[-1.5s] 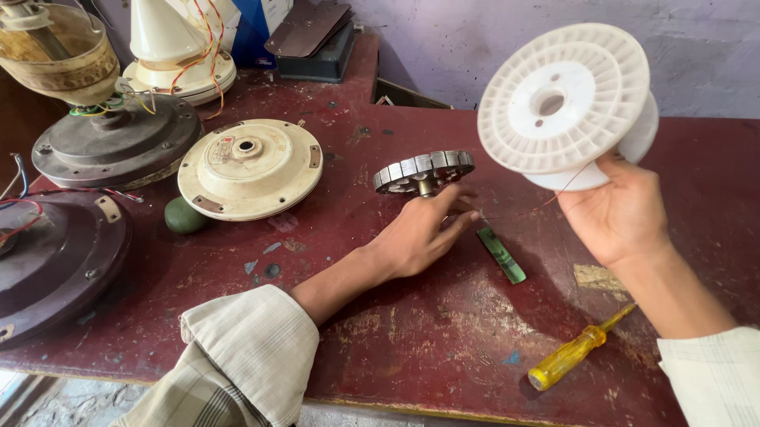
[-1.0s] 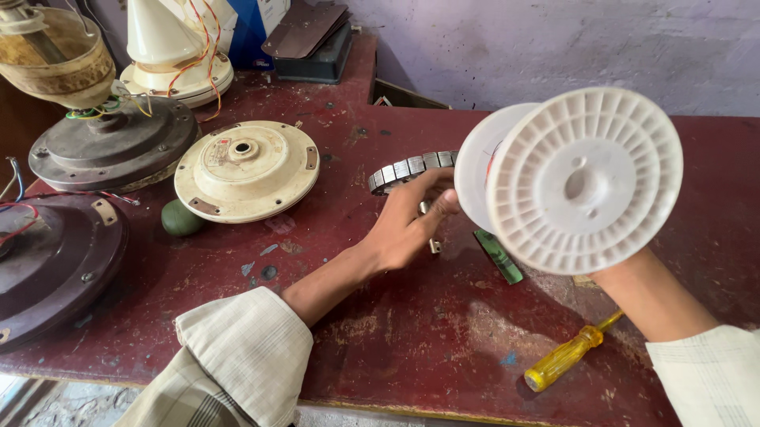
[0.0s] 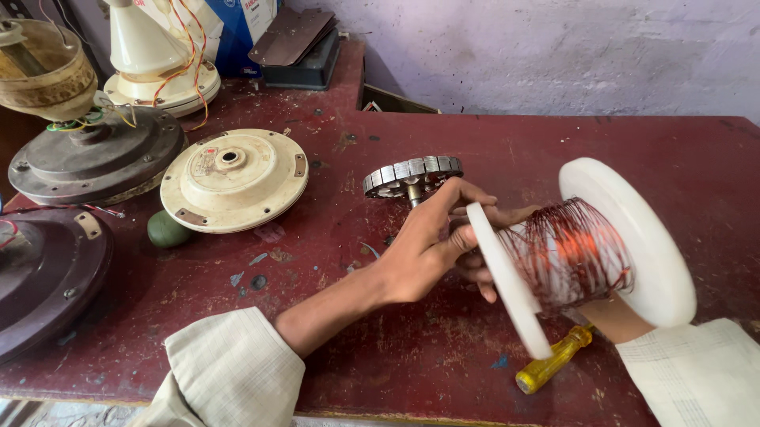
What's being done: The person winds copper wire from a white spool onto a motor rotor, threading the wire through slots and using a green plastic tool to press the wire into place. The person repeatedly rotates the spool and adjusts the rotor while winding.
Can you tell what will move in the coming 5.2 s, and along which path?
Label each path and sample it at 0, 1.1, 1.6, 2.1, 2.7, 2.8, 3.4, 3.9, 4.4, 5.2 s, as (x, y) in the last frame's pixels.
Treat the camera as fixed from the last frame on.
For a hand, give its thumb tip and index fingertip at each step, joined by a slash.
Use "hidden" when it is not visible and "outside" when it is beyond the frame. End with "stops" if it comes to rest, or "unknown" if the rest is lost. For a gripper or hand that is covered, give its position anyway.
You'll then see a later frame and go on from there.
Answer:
white spool of copper wire: (576, 254) (428, 220) (428, 245) (473, 237) (599, 248) (600, 251) (605, 227) (607, 245) (606, 232) (606, 232)
slotted metal motor rotor with shaft: (412, 180) (412, 180) (412, 180) (412, 180) (424, 184) (428, 183) (414, 183) (418, 182) (417, 180) (432, 180)
left hand: (474, 227)/(483, 209) (393, 149)/(394, 160) (399, 150)/(409, 198) (408, 192)/(424, 210) (427, 211)/(425, 153) (390, 202)/(421, 149) (409, 191)/(383, 172) (406, 188)/(389, 172) (411, 196)/(405, 144) (409, 186)/(399, 169)
right hand: (496, 219)/(472, 227) (509, 198)/(511, 195) (501, 206)/(500, 198) (554, 211)/(521, 161) (626, 232)/(587, 218) (624, 223)/(596, 216) (626, 204)/(601, 163) (626, 209)/(560, 197) (490, 177)/(494, 139) (453, 190)/(469, 160)

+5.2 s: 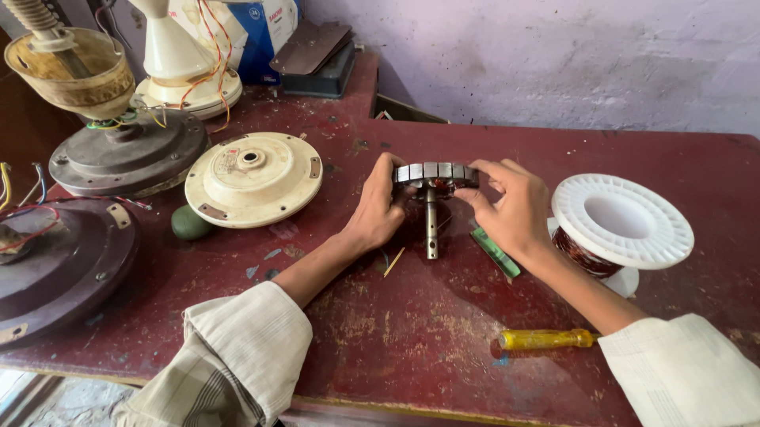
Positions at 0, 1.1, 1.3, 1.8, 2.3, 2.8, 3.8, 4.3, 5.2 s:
thin copper wire strand: hidden hidden (475, 188) (482, 187) hidden hidden (482, 257) (475, 247) (463, 229)
left hand: (412, 187)/(403, 172) (427, 195)/(414, 180) (427, 197)/(417, 182) (426, 198)/(416, 180) (422, 199)/(415, 180) (422, 201)/(422, 181) (398, 195)/(397, 176) (433, 201)/(420, 159) (427, 200)/(419, 168)
right hand: (455, 192)/(471, 163) (480, 188)/(467, 194) (484, 187)/(471, 189) (493, 183)/(481, 190) (487, 180)/(473, 173) (449, 213)/(454, 200) (477, 251)/(505, 265) (454, 244)/(473, 218) (476, 234)/(467, 238)

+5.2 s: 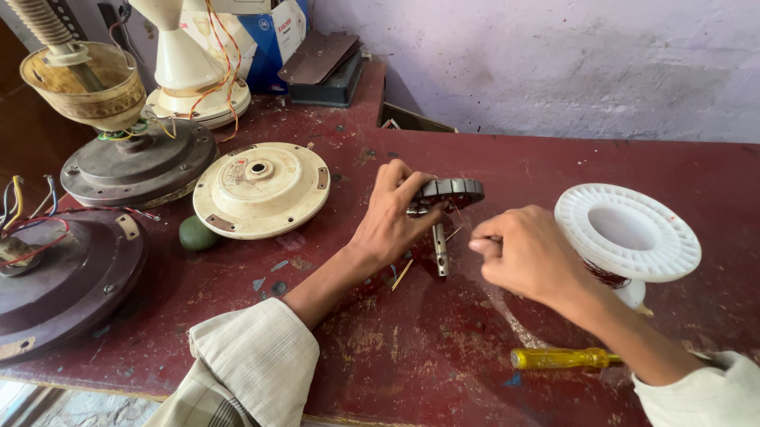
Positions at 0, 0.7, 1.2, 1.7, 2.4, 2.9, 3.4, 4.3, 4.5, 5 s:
thin copper wire strand: (474, 241) (506, 226) (529, 215) (555, 211) (452, 231) (462, 177) (445, 159) (454, 196) (454, 194) (461, 205)
left hand: (438, 211)/(429, 180) (471, 248)/(465, 238) (468, 259)/(457, 247) (424, 215)/(428, 167) (416, 202)/(426, 182) (455, 197)/(438, 178) (447, 211)/(433, 173) (442, 205)/(437, 171) stops
right hand: (487, 246)/(478, 250) (517, 225)/(505, 223) (566, 207)/(561, 203) (580, 214)/(579, 207) (453, 213)/(459, 207) (467, 174)/(472, 177) (459, 148)/(455, 147) (457, 199)/(470, 194) (462, 204)/(471, 201) (472, 222)/(473, 215)

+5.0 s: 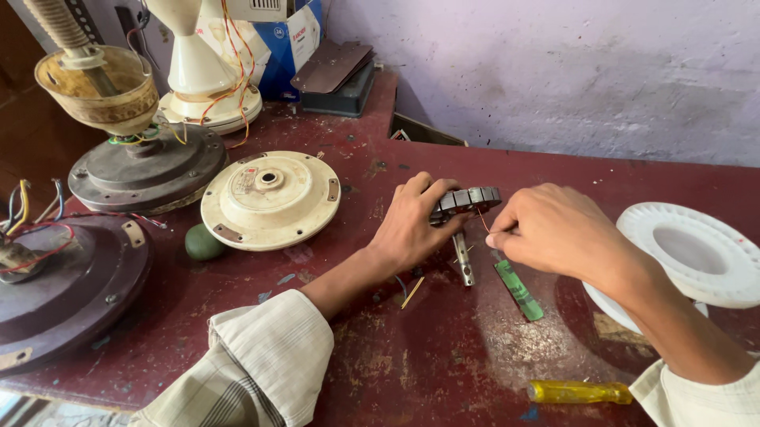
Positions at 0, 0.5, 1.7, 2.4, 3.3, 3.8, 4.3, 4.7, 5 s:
thin copper wire strand: (483, 222) (505, 236) hidden hidden (483, 222) (496, 181) (466, 200) (476, 211) (482, 254)
left hand: (460, 222)/(454, 182) (482, 247)/(491, 223) (467, 228)/(499, 196) (455, 218)/(449, 191) (454, 220)/(443, 201) (457, 221)/(447, 201) stops
right hand: (496, 239)/(495, 232) (516, 232)/(519, 231) (612, 118)/(699, 9) (532, 171)/(606, 93) (496, 226)/(496, 219) (506, 174)/(505, 170) (473, 191)/(469, 186) (484, 203)/(480, 204) (496, 239)/(491, 243)

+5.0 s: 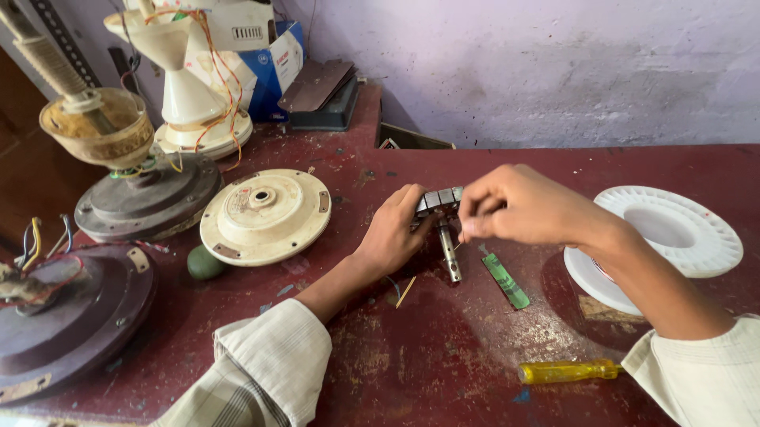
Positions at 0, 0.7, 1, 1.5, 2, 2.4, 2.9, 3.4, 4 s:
thin copper wire strand: (457, 244) (472, 238) (473, 234) (458, 246) (485, 239) (527, 212) (492, 219) (458, 225) (460, 243)
left hand: (437, 216)/(427, 197) (446, 216)/(437, 185) (446, 216)/(435, 188) (444, 216)/(423, 197) (480, 251)/(488, 237) (472, 249)/(470, 250) (468, 260)/(476, 252) (490, 284)/(497, 263) (460, 234)/(464, 180)
right hand: (468, 229)/(465, 233) (457, 213)/(492, 228) (464, 215)/(475, 223) (483, 261)/(483, 262) (512, 235)/(507, 240) (583, 182)/(582, 181) (572, 167)/(557, 158) (462, 220)/(465, 224) (476, 246)/(487, 247)

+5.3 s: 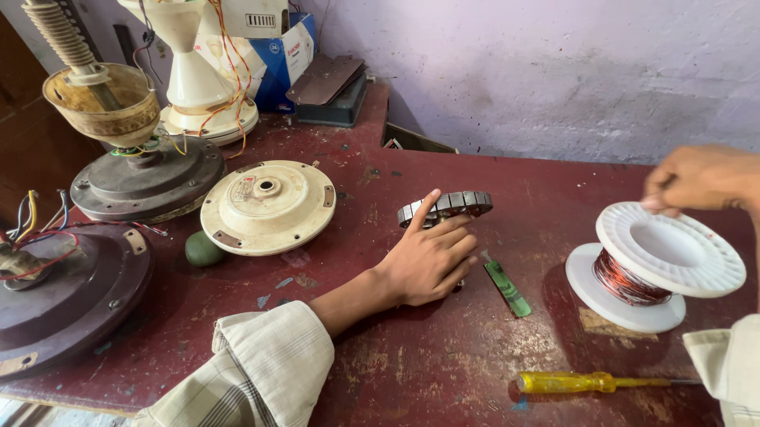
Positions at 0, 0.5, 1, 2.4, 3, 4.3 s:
thin copper wire strand: hidden hidden (460, 243) (465, 199) (459, 225) (457, 249)
left hand: (471, 261)/(465, 248) (468, 273)/(482, 237) (448, 206)/(442, 151) (446, 227)/(446, 190) (446, 227)/(446, 193) (453, 218)/(439, 196)
right hand: (646, 208)/(659, 205) (525, 212)/(523, 200) (457, 235)/(470, 243) (470, 190)/(458, 186) (470, 237)/(474, 245) (467, 327)/(477, 331)

